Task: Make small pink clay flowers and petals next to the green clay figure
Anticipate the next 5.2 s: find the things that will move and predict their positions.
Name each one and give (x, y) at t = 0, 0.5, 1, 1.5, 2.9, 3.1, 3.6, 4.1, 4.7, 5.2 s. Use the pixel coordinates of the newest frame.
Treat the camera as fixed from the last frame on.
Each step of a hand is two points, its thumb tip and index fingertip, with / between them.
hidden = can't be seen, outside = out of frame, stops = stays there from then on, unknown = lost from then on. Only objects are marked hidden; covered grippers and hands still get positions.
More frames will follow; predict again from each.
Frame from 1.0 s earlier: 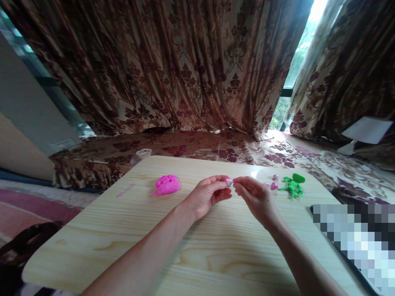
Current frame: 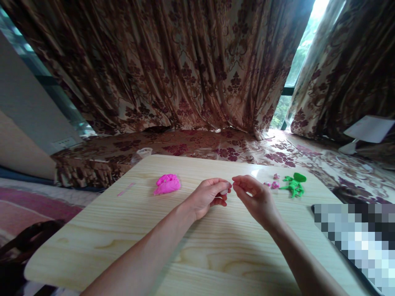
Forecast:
small pink and white clay flower: (225, 191) (226, 190) (225, 190) (226, 191) (225, 190) (227, 187) (230, 182) stops
left hand: (231, 185)/(231, 190) (230, 185)/(232, 188) (229, 184)/(230, 187) (231, 184)/(232, 189) (229, 181)/(232, 190) (227, 184)/(234, 182) (229, 184)/(230, 177) (231, 185)/(232, 179) (226, 182)/(230, 177) (226, 181)/(229, 175)
right hand: (237, 187)/(232, 182) (237, 186)/(234, 180) (234, 188)/(230, 186) (237, 186)/(232, 188) (235, 187)/(231, 185) (240, 182)/(236, 183) (239, 184)/(236, 180) (238, 185)/(234, 185) (242, 185)/(232, 178) (244, 184)/(235, 174)

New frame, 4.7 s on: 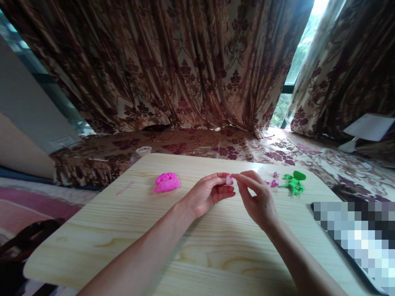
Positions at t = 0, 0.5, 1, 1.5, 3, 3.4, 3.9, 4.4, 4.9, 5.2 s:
left hand: (225, 181)/(229, 176) (226, 179)/(228, 173) (227, 180)/(230, 175) (229, 182)/(230, 177) (231, 184)/(233, 175) (234, 185)/(234, 175) (233, 182)/(233, 176) (233, 182)/(234, 177) (230, 179)/(233, 179) (230, 179)/(236, 181)
right hand: (241, 184)/(231, 176) (243, 182)/(234, 172) (236, 185)/(234, 182) (237, 184)/(235, 184) (237, 184)/(233, 182) (238, 185)/(234, 184) (238, 185)/(234, 182) (238, 186)/(235, 186) (238, 186)/(232, 180) (236, 187)/(232, 182)

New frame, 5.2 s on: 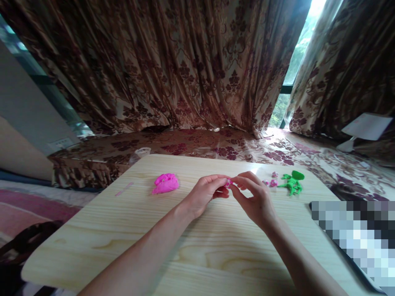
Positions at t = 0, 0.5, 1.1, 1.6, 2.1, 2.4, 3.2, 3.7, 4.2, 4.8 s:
left hand: (228, 180)/(234, 182) (228, 180)/(234, 184) (227, 179)/(231, 188) (228, 181)/(232, 189) (226, 181)/(231, 179) (228, 183)/(231, 178) (231, 184)/(231, 180) (227, 183)/(229, 176) (230, 184)/(231, 180) (222, 181)/(225, 171)
right hand: (235, 187)/(230, 182) (237, 186)/(234, 185) (235, 188)/(230, 185) (238, 186)/(236, 187) (239, 183)/(235, 182) (237, 185)/(233, 185) (241, 183)/(238, 186) (238, 182)/(232, 181) (236, 185)/(235, 189) (240, 181)/(236, 180)

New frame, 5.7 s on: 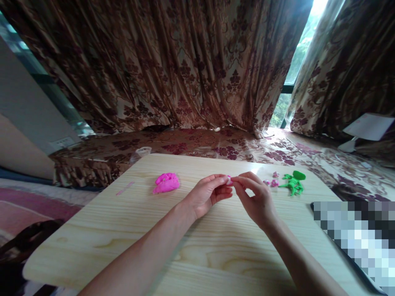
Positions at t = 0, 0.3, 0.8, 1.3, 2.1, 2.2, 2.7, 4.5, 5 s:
left hand: (227, 180)/(229, 178) (228, 182)/(229, 179) (229, 182)/(230, 179) (227, 179)/(230, 177) (235, 184)/(232, 175) stops
right hand: (238, 185)/(231, 182) (238, 184)/(233, 183) (237, 186)/(233, 185) (238, 187)/(229, 182) (238, 184)/(233, 180) (237, 184)/(233, 181) (242, 181)/(235, 175) (172, 284)/(164, 243) (182, 264)/(180, 228)

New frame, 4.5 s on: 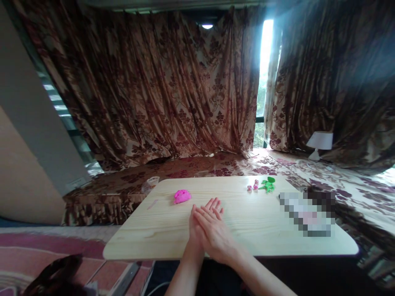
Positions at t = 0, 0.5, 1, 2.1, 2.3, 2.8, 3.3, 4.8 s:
small pink and white clay flower: hidden hidden (227, 206) (250, 181) (250, 181) (250, 181) (250, 181) hidden
right hand: (203, 224)/(196, 210) (205, 216)/(202, 205) (234, 207)/(229, 200) (253, 173)/(253, 175) (258, 175)/(256, 175) (257, 181)/(254, 178) (266, 174)/(262, 173) (282, 175)/(279, 175)

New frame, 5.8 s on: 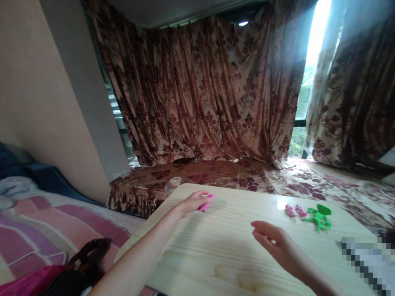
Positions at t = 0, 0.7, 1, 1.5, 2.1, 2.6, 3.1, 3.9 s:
large bright pink clay lump: (206, 202) (248, 210) (251, 210) (248, 208) (254, 217) (258, 218) (242, 207) (259, 207)
left hand: (214, 200)/(215, 198) (247, 201)/(250, 204) (248, 204)/(251, 204) (242, 199)/(246, 200) (260, 211)/(263, 218) (262, 218)/(267, 219) (243, 195)/(248, 194) (245, 195)/(262, 204)
right hand: (256, 232)/(249, 225) (252, 207)/(253, 195) (256, 206)/(252, 206) (259, 202)/(251, 199) (262, 201)/(254, 195) (262, 201)/(262, 211) (247, 213)/(243, 201) (254, 203)/(254, 197)

